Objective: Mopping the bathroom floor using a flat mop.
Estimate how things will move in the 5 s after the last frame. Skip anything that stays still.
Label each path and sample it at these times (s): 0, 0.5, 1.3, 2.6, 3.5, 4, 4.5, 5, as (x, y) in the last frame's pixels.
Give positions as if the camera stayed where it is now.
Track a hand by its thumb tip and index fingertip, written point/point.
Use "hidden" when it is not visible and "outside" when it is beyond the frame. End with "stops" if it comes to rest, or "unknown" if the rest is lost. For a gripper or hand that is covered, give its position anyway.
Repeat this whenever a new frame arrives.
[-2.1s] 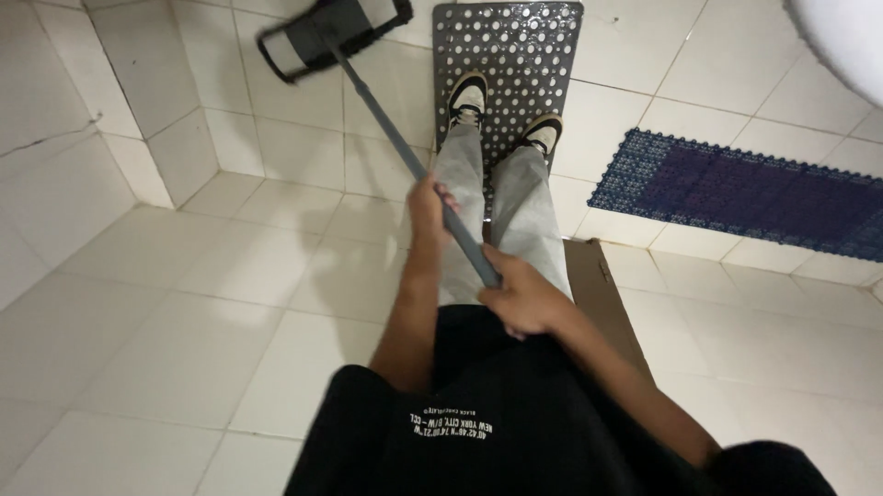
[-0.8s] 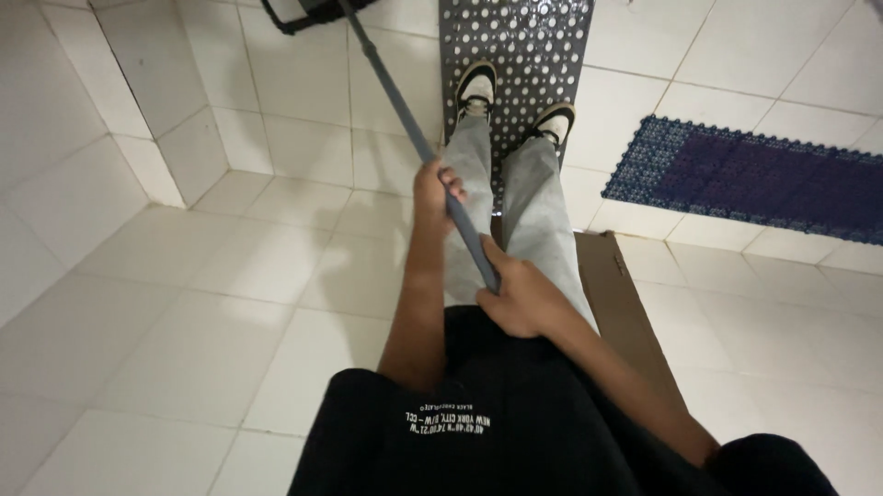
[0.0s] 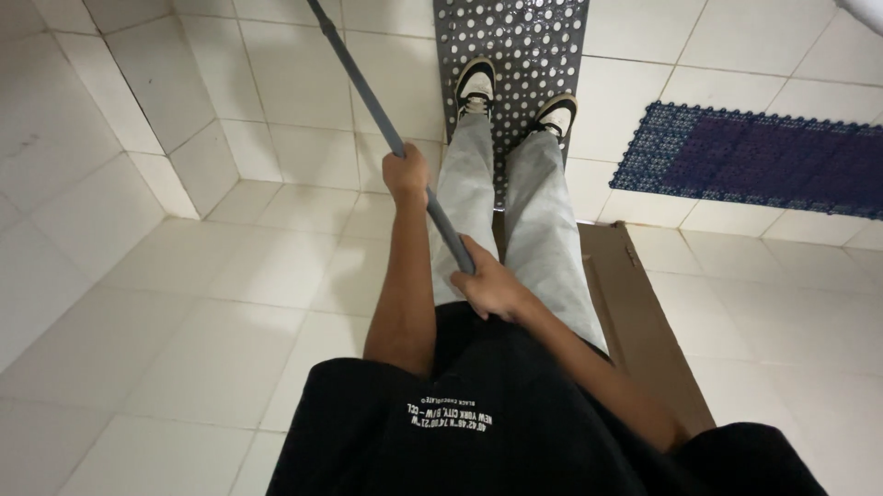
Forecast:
gray flat mop with long handle: (359, 83) (399, 153) (563, 122) (653, 151) (415, 64) (355, 58) (366, 139) (331, 95)
left hand: (408, 140)/(419, 158) (454, 204)/(461, 221) (540, 175)/(537, 190) (625, 208)/(626, 224) (437, 102)/(445, 125) (399, 122)/(403, 139) (426, 202)/(428, 216) (375, 141)/(376, 153)
right hand: (452, 279)/(453, 237) (537, 358)/(525, 300) (605, 330)/(585, 293) (671, 394)/(681, 321) (502, 233)/(496, 172) (453, 250)/(445, 200) (481, 339)/(479, 281) (412, 244)/(399, 210)

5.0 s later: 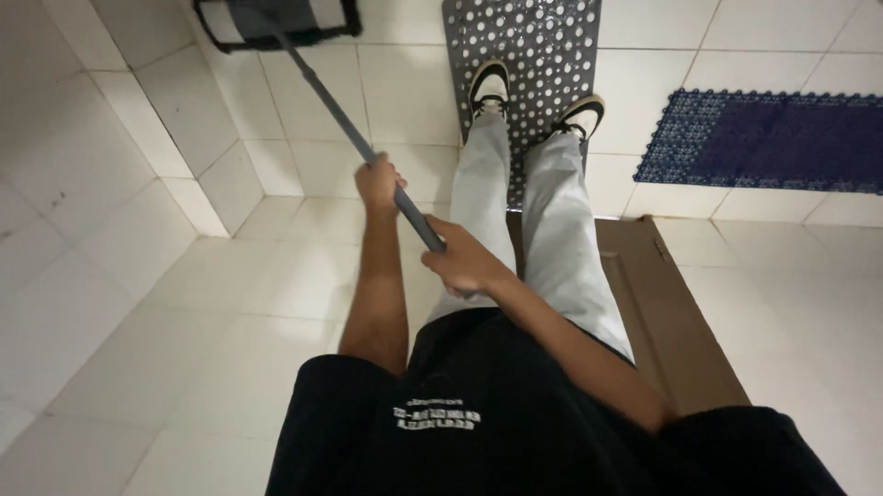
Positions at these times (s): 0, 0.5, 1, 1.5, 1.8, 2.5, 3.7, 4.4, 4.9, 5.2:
gray flat mop with long handle: (338, 113) (336, 91) (515, 110) (718, 141) (769, 143) (583, 120) (710, 167) (723, 77) (825, 140) outside
left hand: (385, 152)/(387, 165) (397, 160)/(400, 170) (541, 169)/(543, 183) (707, 229)/(692, 226) (740, 215)/(720, 210) (609, 197)/(600, 192) (672, 196)/(669, 154) (686, 142)/(668, 136) unknown
right hand: (427, 258)/(413, 223) (455, 296)/(449, 230) (607, 322)/(603, 259) (720, 368)/(718, 320) (699, 344)/(729, 296) (553, 308)/(555, 279) (764, 351)/(740, 268) outside unknown

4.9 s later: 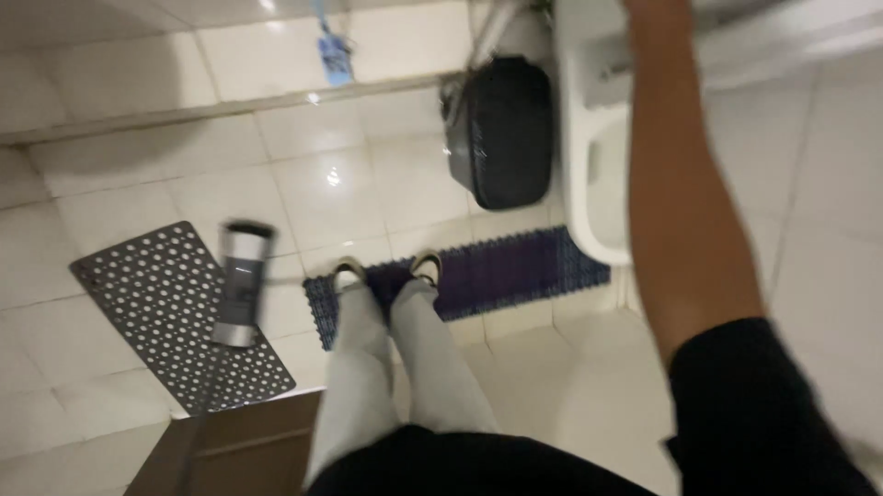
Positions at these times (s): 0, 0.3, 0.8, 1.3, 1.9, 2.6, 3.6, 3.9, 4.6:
gray flat mop with long handle: (105, 380) (149, 397) (225, 427) (269, 466) outside outside (263, 495) stops
chrome bidet sprayer with hose: hidden hidden (409, 184) (335, 243) (351, 260) (348, 251) (343, 261) (337, 257) (321, 257)

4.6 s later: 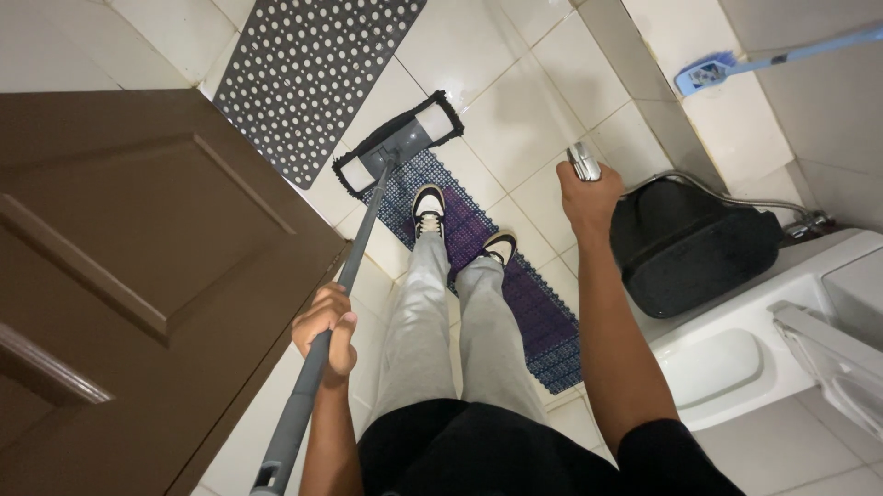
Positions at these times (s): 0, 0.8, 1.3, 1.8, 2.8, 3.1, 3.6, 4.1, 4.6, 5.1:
gray flat mop with long handle: (356, 252) (356, 253) (358, 256) (359, 254) (362, 257) (372, 249) (358, 227) (350, 214) (363, 229) (344, 217)
chrome bidet sprayer with hose: (584, 164) (570, 162) (574, 163) (565, 164) (577, 183) (767, 226) outside outside outside hidden
right hand: (566, 164)/(573, 184) (553, 163)/(562, 182) (557, 165)/(565, 184) (547, 169)/(557, 184) (562, 185)/(568, 197) (743, 208)/(742, 223) outside outside outside outside

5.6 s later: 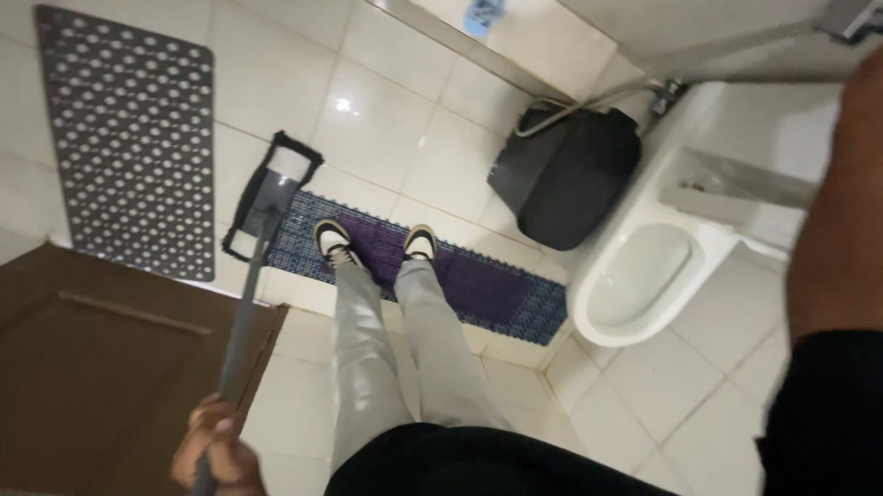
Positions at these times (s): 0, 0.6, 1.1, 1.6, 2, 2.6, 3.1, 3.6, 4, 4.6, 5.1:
gray flat mop with long handle: (247, 303) (185, 388) (135, 411) (93, 408) outside outside outside outside outside outside outside
left hand: (221, 413)/(237, 431) (204, 458)/(207, 480) (187, 427)/(176, 452) (170, 349)/(195, 330) outside/(6, 348) outside outside outside outside outside outside
right hand: (866, 67)/(842, 83) (566, 169)/(563, 174) (320, 383)/(327, 377) outside outside outside outside outside outside outside outside

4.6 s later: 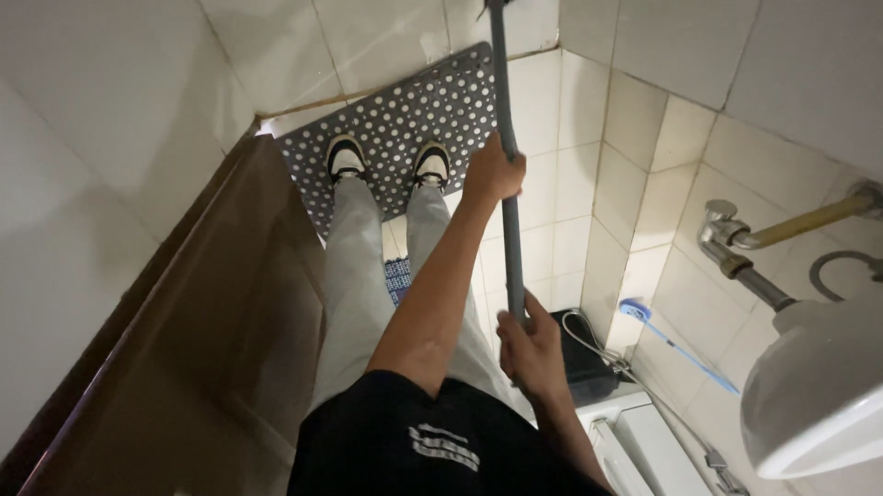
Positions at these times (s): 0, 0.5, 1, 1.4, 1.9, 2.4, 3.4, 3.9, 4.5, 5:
gray flat mop with long handle: (505, 124) (474, 130) (508, 35) (516, 107) (495, 186) (525, 129) (510, 130) (519, 119) (494, 181) (502, 124)
left hand: (519, 158)/(502, 146) (500, 172)/(488, 154) (518, 52)/(505, 46) (529, 137)/(522, 134) (524, 238)/(513, 233) (537, 172)/(525, 177) (517, 191)/(500, 181) (522, 157)/(505, 149) (522, 247)/(506, 238) (512, 145)/(489, 145)
right hand: (501, 322)/(503, 297) (501, 354)/(493, 310) (538, 231)/(513, 195) (523, 324)/(509, 277) (528, 411)/(528, 364) (522, 326)/(534, 290) (501, 335)/(512, 299) (496, 308)/(492, 288) (518, 402)/(512, 386) (492, 292)/(491, 279)

